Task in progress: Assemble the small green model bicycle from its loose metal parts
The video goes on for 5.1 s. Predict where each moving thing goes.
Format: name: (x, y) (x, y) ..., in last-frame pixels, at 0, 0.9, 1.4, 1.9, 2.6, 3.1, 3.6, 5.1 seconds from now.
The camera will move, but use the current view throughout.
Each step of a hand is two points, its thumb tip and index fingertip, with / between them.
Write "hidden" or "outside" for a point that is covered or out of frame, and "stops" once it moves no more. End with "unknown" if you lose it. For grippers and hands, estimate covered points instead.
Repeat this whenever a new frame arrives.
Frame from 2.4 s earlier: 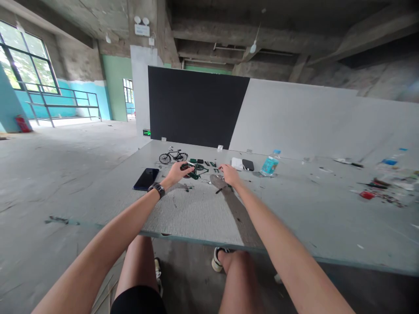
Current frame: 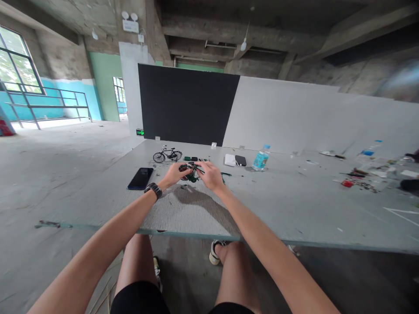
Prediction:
green model bicycle frame with wheel: (191, 172) (181, 165) (176, 162) (177, 162) (181, 162) (186, 166) (187, 167) (186, 170)
green curved rear mudguard: hidden hidden hidden (222, 175) (213, 167) (201, 169) (206, 165) (195, 171)
right hand: (198, 169)/(193, 163) (226, 168)/(221, 166) (228, 172)/(224, 169) (225, 173)/(222, 171) (217, 164)/(217, 163) (206, 169)/(206, 165) (212, 163)/(212, 161) (192, 173)/(193, 173)

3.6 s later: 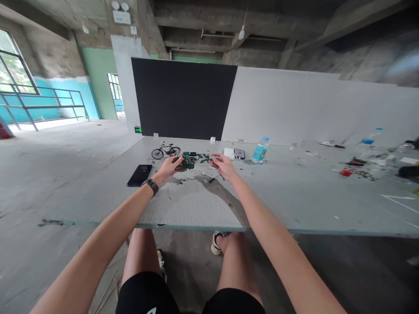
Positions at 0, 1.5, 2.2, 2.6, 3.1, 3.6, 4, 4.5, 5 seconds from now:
green curved rear mudguard: (205, 160) (194, 166) (189, 164) (191, 165) (187, 164) hidden hidden hidden hidden
right hand: (211, 157)/(211, 156) (191, 168)/(192, 168) (189, 170)/(188, 169) (193, 164)/(195, 166) (189, 168)/(188, 168) (193, 162)/(190, 160) (181, 168)/(181, 167) (181, 168)/(183, 173) (183, 169)/(186, 175)

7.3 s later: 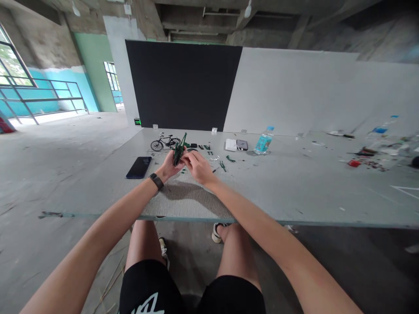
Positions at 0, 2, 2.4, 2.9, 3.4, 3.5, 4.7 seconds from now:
green model bicycle frame with wheel: (179, 152) (183, 153) (181, 152) (185, 157) stops
right hand: (183, 159)/(181, 161) (183, 155)/(186, 165) (187, 156)/(185, 156) (190, 156)/(187, 155) (196, 151)/(199, 155) (196, 151)/(199, 156) (193, 156)/(198, 160)

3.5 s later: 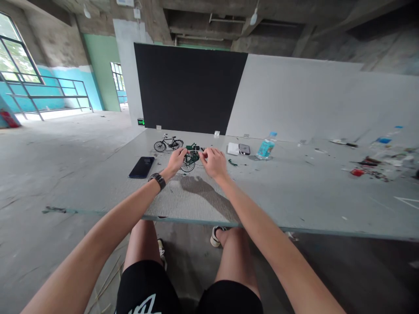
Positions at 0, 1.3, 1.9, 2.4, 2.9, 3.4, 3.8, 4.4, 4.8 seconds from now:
green model bicycle frame with wheel: (189, 160) (191, 160) (187, 160) (180, 159) (180, 159) (177, 158) (176, 158) (170, 159) (165, 161)
green curved front mudguard: (232, 163) (232, 163) (232, 163) (231, 164) (230, 164) (229, 165) (231, 163) (210, 158) (202, 161)
green model bicycle front fork: (225, 169) (225, 169) (225, 169) (225, 168) (225, 168) (223, 165) (222, 163) (220, 159) (212, 160)
left hand: (186, 149)/(189, 155) (186, 150)/(188, 156) (184, 149)/(186, 155) (178, 152)/(179, 156) (180, 151)/(180, 154) (178, 154)/(178, 154) (177, 159)/(178, 158) (192, 159)/(192, 150) (199, 163)/(200, 160)
right hand: (199, 153)/(202, 158) (196, 157)/(200, 162) (188, 164)/(191, 165) (218, 158)/(221, 159) (223, 168)/(227, 172) (231, 165)/(231, 166) (234, 160)/(236, 163) (214, 159)/(215, 162) (202, 160)/(206, 167)

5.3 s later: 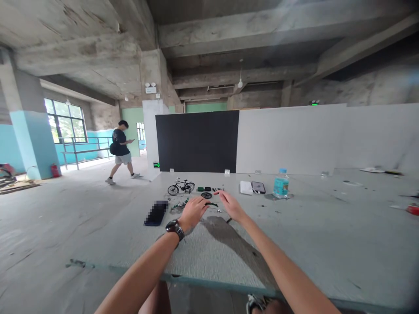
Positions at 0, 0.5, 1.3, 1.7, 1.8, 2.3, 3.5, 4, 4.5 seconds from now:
green curved front mudguard: (211, 204) (210, 202) (207, 199) (207, 200) (206, 198) (206, 197) (204, 201) (206, 202) (205, 204)
green model bicycle front fork: (218, 194) (219, 196) (216, 194) (215, 196) (215, 199) (218, 200) (211, 203) stops
right hand: (219, 193)/(214, 195) (216, 196)/(213, 195) (217, 195)/(214, 190) (215, 195)/(212, 192) (216, 195)/(212, 190) (211, 199)/(211, 197) (207, 201)/(208, 200) (210, 199)/(212, 199) (207, 202)/(212, 201)

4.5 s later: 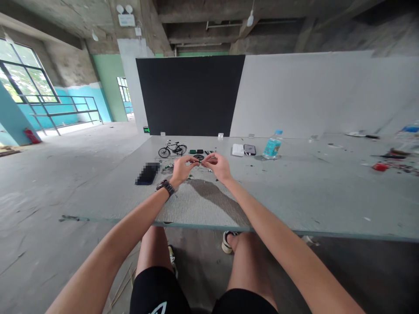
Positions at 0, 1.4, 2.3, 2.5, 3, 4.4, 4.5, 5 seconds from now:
green model bicycle front fork: (204, 163) (196, 170) (198, 163) (198, 162) (184, 162) hidden hidden hidden
left hand: (199, 162)/(199, 162) (202, 165)/(202, 164) (199, 162)/(199, 167) (197, 161)/(199, 165) (182, 151)/(184, 160) (183, 152)/(186, 160) stops
right hand: (201, 161)/(206, 160) (201, 163)/(197, 162) (202, 160)/(198, 157) (200, 161)/(195, 157) (225, 161)/(224, 163) (214, 187)/(211, 186) unknown

